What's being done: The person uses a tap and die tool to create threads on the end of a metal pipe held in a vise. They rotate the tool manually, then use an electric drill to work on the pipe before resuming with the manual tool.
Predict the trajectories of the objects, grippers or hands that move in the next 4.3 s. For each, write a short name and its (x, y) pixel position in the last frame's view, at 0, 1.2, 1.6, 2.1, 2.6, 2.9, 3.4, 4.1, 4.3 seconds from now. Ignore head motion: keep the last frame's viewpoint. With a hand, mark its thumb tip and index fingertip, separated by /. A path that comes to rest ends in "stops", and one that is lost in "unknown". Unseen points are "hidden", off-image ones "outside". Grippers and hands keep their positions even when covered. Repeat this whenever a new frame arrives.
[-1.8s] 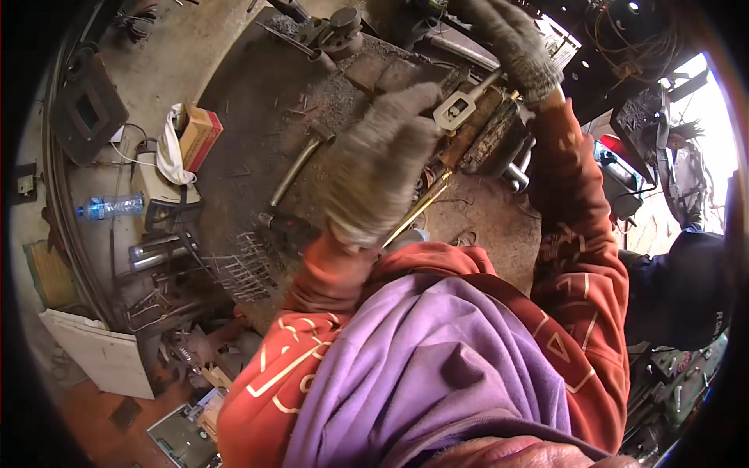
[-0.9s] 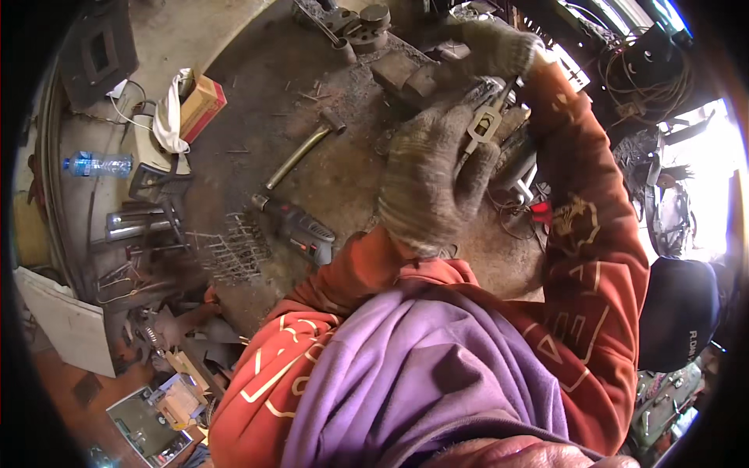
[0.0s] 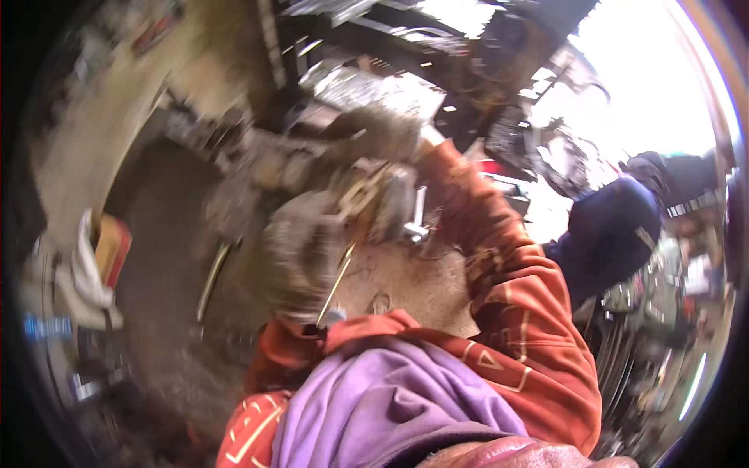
steel tap wrench: (363, 194) (342, 200) (376, 190) (365, 191) (354, 192) (331, 202) (346, 191) (349, 186) (349, 185)
left hand: (332, 222)/(330, 201) (392, 127)/(401, 124) (292, 185)/(312, 168) (476, 185)/(462, 176) (338, 262)/(324, 244) (374, 153)/(395, 140) (312, 175)/(328, 158) (432, 220)/(407, 196) (304, 234)/(314, 218)
right hand: (337, 156)/(337, 134) (272, 297)/(248, 244) (382, 105)/(365, 76) (392, 180)/(393, 161) (386, 182)/(380, 163) (384, 176)/(379, 160) (392, 173)/(387, 159) (388, 179)/(389, 162) (395, 172)/(390, 160)

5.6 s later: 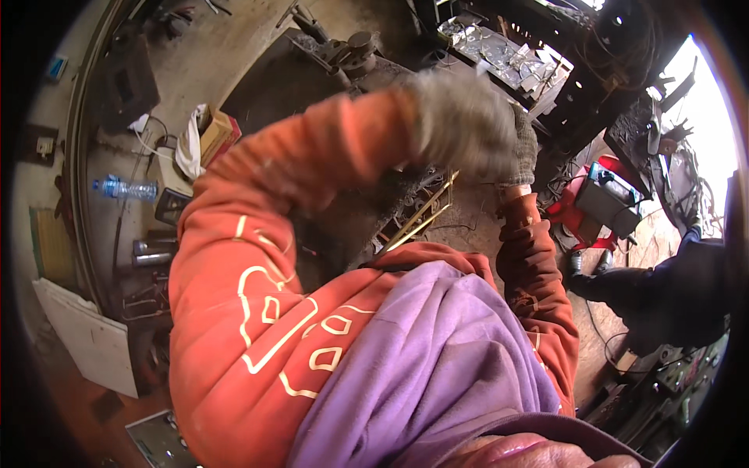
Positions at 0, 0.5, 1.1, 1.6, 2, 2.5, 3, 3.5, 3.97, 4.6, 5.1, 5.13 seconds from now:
steel tap wrench: hidden (442, 106) (444, 104) (449, 109) (447, 107) (445, 104) (449, 106) (458, 117) (467, 129) (454, 110) (436, 101) (433, 102)
left hand: (503, 163)/(492, 156) (477, 252)/(478, 239) (430, 135)/(424, 124) (442, 98)/(428, 93) (506, 180)/(490, 160) (402, 160)/(409, 143) (430, 99)/(461, 93) (434, 148)/(489, 135) (467, 135)/(491, 102) (423, 148)/(454, 149) (457, 61)/(479, 54) (446, 65)/(465, 61)
right hand: (497, 113)/(499, 107) (484, 122)/(510, 99) (417, 161)/(422, 132) (408, 152)/(420, 121) (444, 167)/(445, 140) (425, 149)/(432, 124) (412, 143)/(419, 121) (418, 160)/(429, 139) (410, 157)/(422, 130) (409, 148)/(424, 112) stops

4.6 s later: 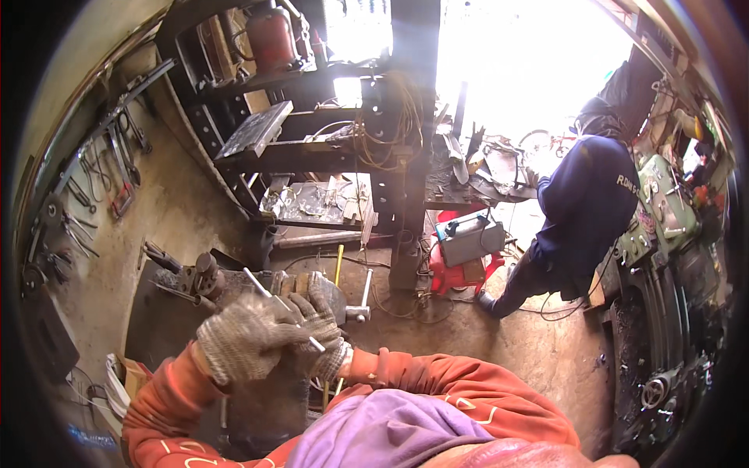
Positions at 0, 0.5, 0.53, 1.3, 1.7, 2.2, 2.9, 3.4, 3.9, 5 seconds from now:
steel tap wrench: (284, 310) (274, 304) (273, 304) (273, 316) (277, 304) (274, 309) (290, 306) (276, 309) (278, 294) (245, 395)
brass pipe frame: (328, 386) (328, 386) (328, 386) (328, 386) (328, 386) (328, 386) (328, 386) (328, 386) (328, 386) (328, 364)
left hand: (282, 348)/(301, 336) (271, 264)/(282, 248) (266, 271)/(277, 259) (290, 292)/(288, 279) (271, 326)/(265, 290) (258, 275)/(274, 252) (285, 320)/(281, 291) (275, 290)/(283, 266) (283, 313)/(273, 309) (346, 379)/(326, 374)
right hand: (280, 344)/(273, 312) (282, 342)/(277, 315) (282, 342)/(276, 315) (278, 341)/(275, 308) (281, 340)/(279, 311) (283, 342)/(274, 308) (286, 349)/(274, 323) (286, 340)/(275, 313) (278, 346)/(274, 322) (357, 235)/(351, 245)

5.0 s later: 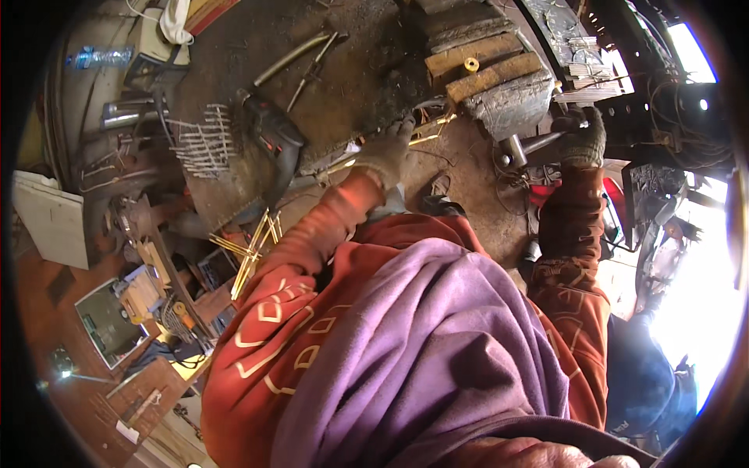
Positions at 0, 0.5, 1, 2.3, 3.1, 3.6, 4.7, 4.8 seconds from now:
brass pipe frame: (419, 126) (409, 147) (349, 236) (377, 214) (360, 235) (408, 192) (474, 267) (506, 267)
steel vise handle: (538, 144) (505, 156) stops
left hand: (413, 156)/(406, 131) (401, 162)/(391, 161) (346, 249)/(340, 245) (415, 174)/(410, 178) (379, 233)/(378, 231) (410, 194)/(406, 184) (419, 253)/(415, 241) (416, 259)/(414, 248)
right hand: (590, 110)/(575, 104) (416, 222)/(413, 195) (394, 183)/(388, 190) (327, 280)/(327, 273) (381, 233)/(379, 205) (469, 186)/(470, 174) (508, 252)/(511, 239) (550, 256)/(551, 247)

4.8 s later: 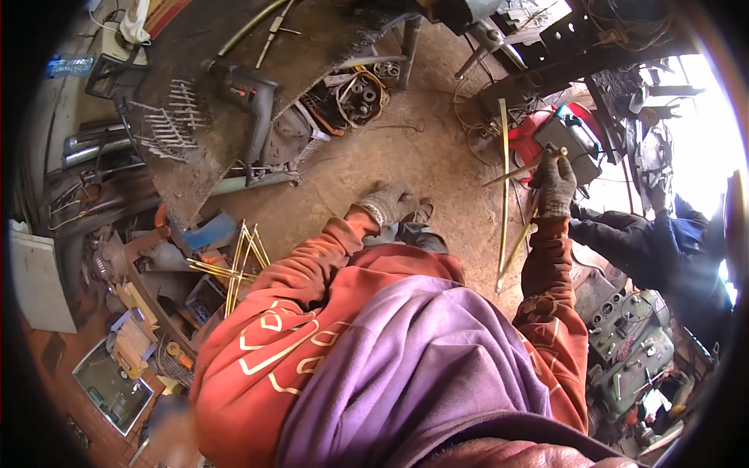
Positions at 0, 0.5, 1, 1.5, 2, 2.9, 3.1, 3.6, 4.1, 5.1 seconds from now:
brass pipe frame: (510, 178) (482, 151) (409, 109) (377, 49) (394, 6) outside outside (422, 3) outside outside
steel vise handle: (474, 58) (474, 58) (474, 58) (491, 66) (500, 28) (450, 69) (450, 69) (450, 69) (450, 69) (455, 85)
left hand: (415, 205)/(408, 197) (474, 173)/(475, 153) (408, 129)/(406, 119) (371, 75)/(367, 66) (391, 37)/(397, 25) (394, 33)/(393, 21) (408, 20)/(407, 8) (433, 27)/(409, 34) (436, 15)/(423, 6) outside
right hand: (547, 153)/(544, 148) (515, 148)/(521, 141) (471, 91)/(450, 101) (500, 47)/(482, 45) (518, 26)/(523, 14) outside outside (459, 100)/(455, 99) (528, 58)/(530, 51) (513, 62)/(517, 52)

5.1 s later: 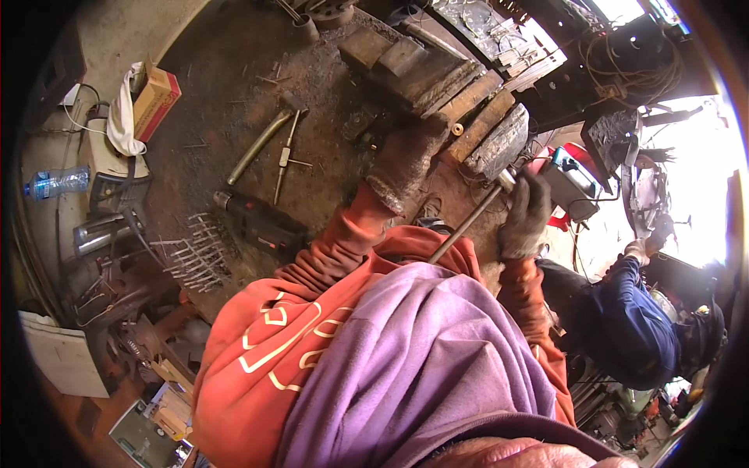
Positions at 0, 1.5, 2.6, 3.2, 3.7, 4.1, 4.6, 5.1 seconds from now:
steel tap wrench: (284, 157) (284, 157) (284, 157) (282, 158) (335, 94) (470, 94) hidden hidden
brass pipe frame: (452, 135) (438, 135) (428, 156) (390, 195) stops
steel vise handle: (470, 221) (504, 208) (532, 161) (517, 161) (517, 161) (517, 161) (517, 161) hidden
left hand: (445, 131)/(443, 120) (436, 155)/(444, 156) (439, 158)/(436, 139) (296, 154)/(284, 157) (340, 69)/(338, 59) (454, 98)/(474, 79) (441, 120)/(453, 90) (506, 115)/(502, 96)
right hand: (523, 183)/(526, 168) (475, 255)/(466, 215) (557, 88)/(559, 63) (535, 81)/(538, 71) (587, 96)/(590, 69) (492, 98)/(485, 81) (481, 121)/(460, 110) (469, 157)/(476, 123)

